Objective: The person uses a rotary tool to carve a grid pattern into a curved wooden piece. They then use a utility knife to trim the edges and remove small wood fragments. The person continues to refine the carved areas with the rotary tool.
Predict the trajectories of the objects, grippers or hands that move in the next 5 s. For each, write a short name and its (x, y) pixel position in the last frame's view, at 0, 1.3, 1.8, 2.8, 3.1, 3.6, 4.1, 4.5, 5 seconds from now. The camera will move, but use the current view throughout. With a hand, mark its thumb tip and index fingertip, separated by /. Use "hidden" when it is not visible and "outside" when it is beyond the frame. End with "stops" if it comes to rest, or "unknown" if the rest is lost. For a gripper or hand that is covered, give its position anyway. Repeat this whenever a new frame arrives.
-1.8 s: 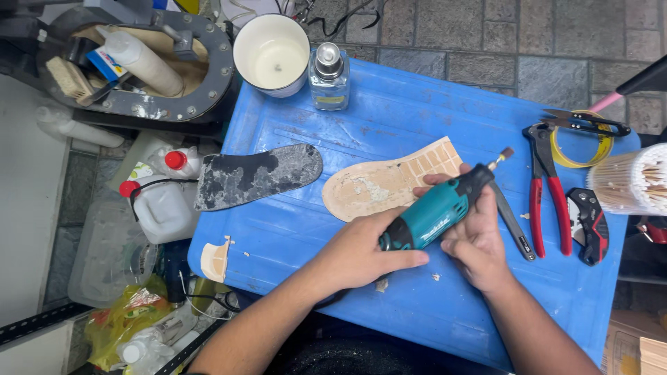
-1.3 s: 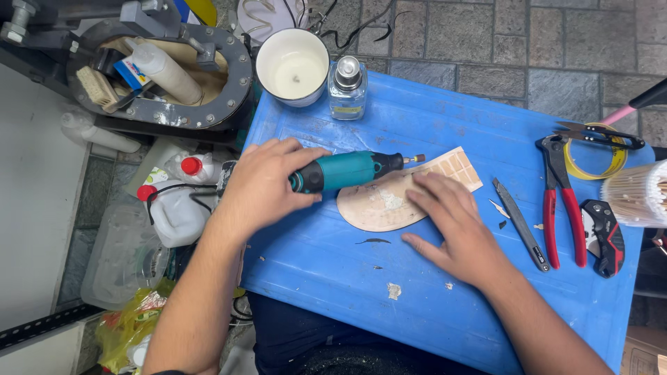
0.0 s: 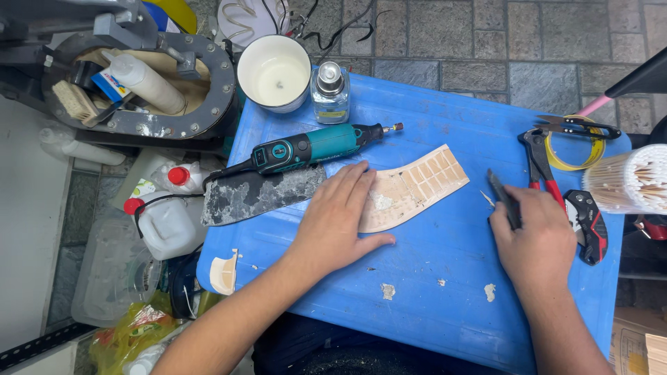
grey and red utility knife: (505, 202) (421, 195) (410, 186) (410, 190) (414, 200) (423, 219) (424, 227) (427, 234) (470, 175)
left hand: (386, 233)/(369, 172) (399, 235)/(394, 166) (400, 231)/(392, 166) (403, 229)/(390, 166) (401, 230)/(391, 166) (400, 230)/(392, 164) (401, 230)/(393, 164) (400, 229)/(393, 163) (399, 229)/(390, 159)
right hand: (500, 205)/(510, 189) (418, 201)/(421, 181) (412, 199)/(417, 180) (414, 213)/(421, 192) (417, 223)/(424, 201) (423, 245)/(429, 222) (425, 256)/(433, 229) (426, 261)/(432, 236) (465, 191)/(471, 189)

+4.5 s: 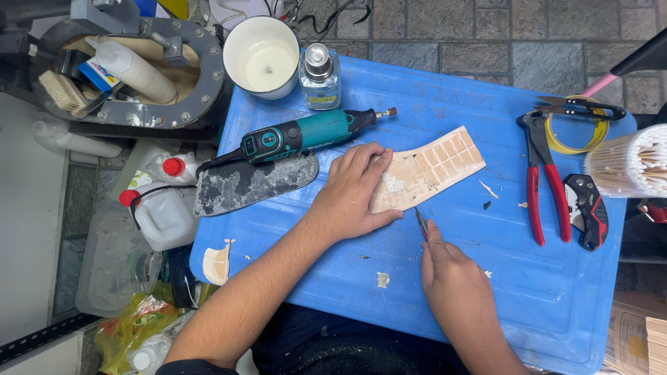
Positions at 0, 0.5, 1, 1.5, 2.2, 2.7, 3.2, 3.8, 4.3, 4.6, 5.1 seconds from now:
grey and red utility knife: (422, 225) (466, 162) (452, 188) (478, 188) (485, 193) (485, 178) (501, 199) (484, 217) (482, 218) (485, 220) (490, 225)
beige sole piece with rounded end: (401, 181) (400, 182) (409, 190) (421, 183) (418, 198) (406, 208) (409, 212) (407, 218) stops
left hand: (397, 220)/(387, 152) (396, 220)/(384, 147) (402, 187)/(406, 174) (415, 206)/(425, 150) (420, 207)/(422, 171) (408, 210)/(416, 184) (415, 213)/(424, 188) stops
right hand: (425, 252)/(431, 227) (463, 178)/(470, 176) (402, 224)/(438, 148) (426, 207)/(464, 190) (432, 209)/(468, 193) (481, 186)/(491, 156) (492, 196)/(475, 185) (456, 211)/(446, 195) (452, 210)/(444, 194) (454, 213)/(446, 197) (461, 217)/(452, 205)

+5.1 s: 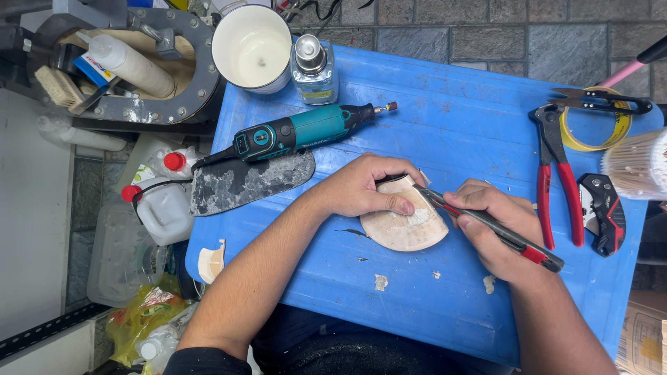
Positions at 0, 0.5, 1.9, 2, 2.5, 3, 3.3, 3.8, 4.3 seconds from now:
grey and red utility knife: (493, 227) (495, 237) (489, 234) (488, 234) (492, 238) (496, 244) (498, 245) (499, 258) (503, 264)
right hand: (462, 217)/(453, 204) (450, 222)/(459, 219) (441, 212)/(447, 205) (441, 213)/(447, 206) (442, 217)/(449, 213) (443, 221)/(451, 217) (445, 224)/(452, 220) (448, 234)/(456, 229) (452, 240)/(460, 237)

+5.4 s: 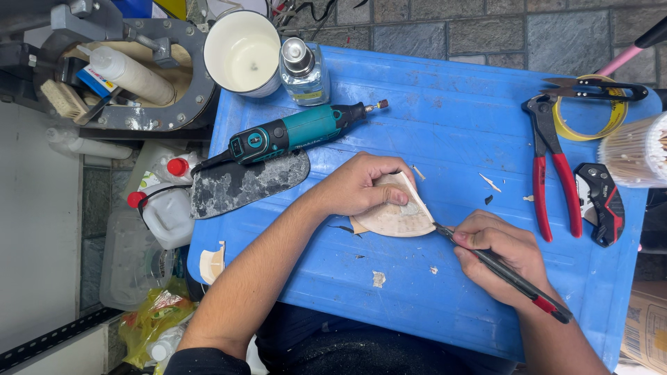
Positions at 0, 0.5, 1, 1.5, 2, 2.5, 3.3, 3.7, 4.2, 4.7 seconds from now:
grey and red utility knife: (505, 274) (522, 254) (481, 213) (491, 205) (483, 215) (456, 231) (454, 232) (456, 234) (464, 240) (469, 247)
beige sole piece with rounded end: (395, 209) (397, 206) (418, 235) (418, 210) (405, 200) stops
left hand: (408, 203)/(412, 189) (406, 198)/(414, 182) (423, 249)/(417, 213) (419, 220)/(414, 197) (414, 209)/(422, 173) (413, 195)/(421, 172) stops
right hand: (457, 249)/(464, 250) (481, 228)/(483, 218) (443, 213)/(455, 195) (431, 205)/(476, 187) (447, 202)/(451, 182) (427, 203)/(442, 195) (424, 205)/(435, 200) (425, 208)/(437, 207) (431, 214)/(443, 214) (436, 222)/(445, 219)

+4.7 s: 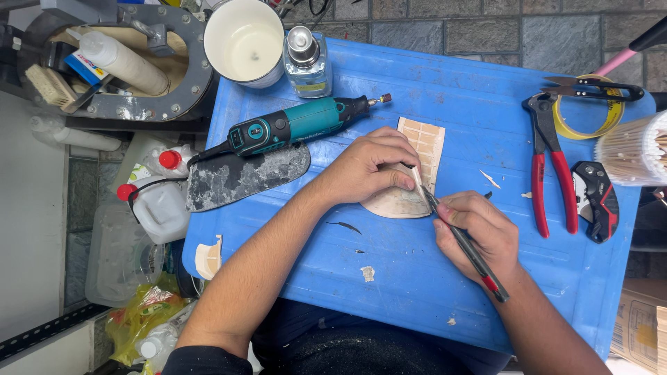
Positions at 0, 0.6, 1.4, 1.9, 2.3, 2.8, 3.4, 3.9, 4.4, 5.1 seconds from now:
grey and red utility knife: (466, 245) (465, 251) (465, 263) (461, 267) (507, 265) (458, 209) (470, 206) (526, 202) (488, 193) (470, 209)
beige sole piece with rounded end: (400, 196) (398, 198) (398, 197) (397, 198) (396, 189) (396, 204) (413, 183) (370, 144) (393, 200) (368, 215)
beige rectangular grid-patterned piece: hidden hidden hidden hidden hidden hidden (460, 175) (494, 168) (461, 183) (421, 180)
left hand: (414, 191)/(418, 170) (413, 191)/(417, 170) (412, 192)/(417, 169) (412, 185)/(417, 164) (400, 181)/(414, 156) (406, 169)/(409, 149) (424, 193)/(425, 171) (372, 145)/(379, 129) (391, 239)/(417, 160) (402, 174)/(407, 158)
right hand: (434, 220)/(443, 217) (434, 228)/(443, 225) (435, 237)/(442, 235) (434, 238)/(439, 239) (469, 237)/(468, 225) (422, 190)/(447, 195) (436, 178)/(460, 194) (483, 166)/(516, 182) (441, 229)/(480, 186) (417, 226)/(462, 192)

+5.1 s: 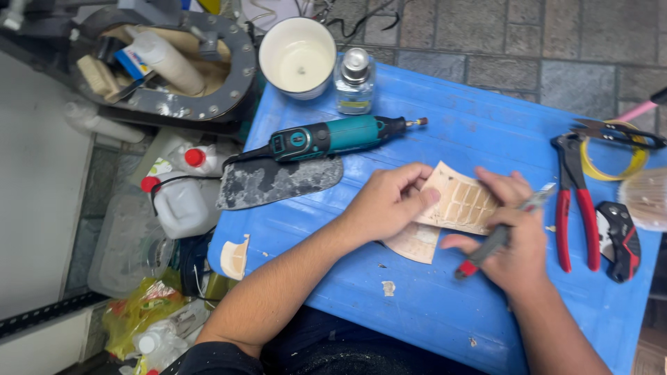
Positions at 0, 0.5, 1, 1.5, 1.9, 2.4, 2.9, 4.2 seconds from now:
teal rotary tool: (342, 135) (342, 135) (342, 135) (339, 140) (355, 154) (498, 207) (512, 215) (480, 245)
grey and red utility knife: (502, 233) (484, 218) (486, 225) (504, 216) (522, 212) (555, 179) stops
beige sole piece with rounded end: (414, 242) (414, 242) (414, 242) (414, 242) (414, 242) (414, 242) (414, 242) (400, 186)
beige rectangular grid-patterned piece: (459, 201) (234, 121) (203, 102) (198, 104) stops
left hand: (437, 193)/(441, 180) (193, 127)/(202, 117) (196, 108)/(191, 111) (303, 145)/(301, 128) (360, 181)/(355, 130) (488, 263)/(488, 203) (481, 298)/(481, 232) (431, 150)/(419, 168)
right hand: (444, 245)/(494, 216) (476, 208)/(498, 200) (504, 217)/(502, 215) (504, 209)/(515, 189) (499, 209)/(502, 195) (523, 208)/(488, 186) (555, 199)/(514, 174) (478, 241)/(469, 194)

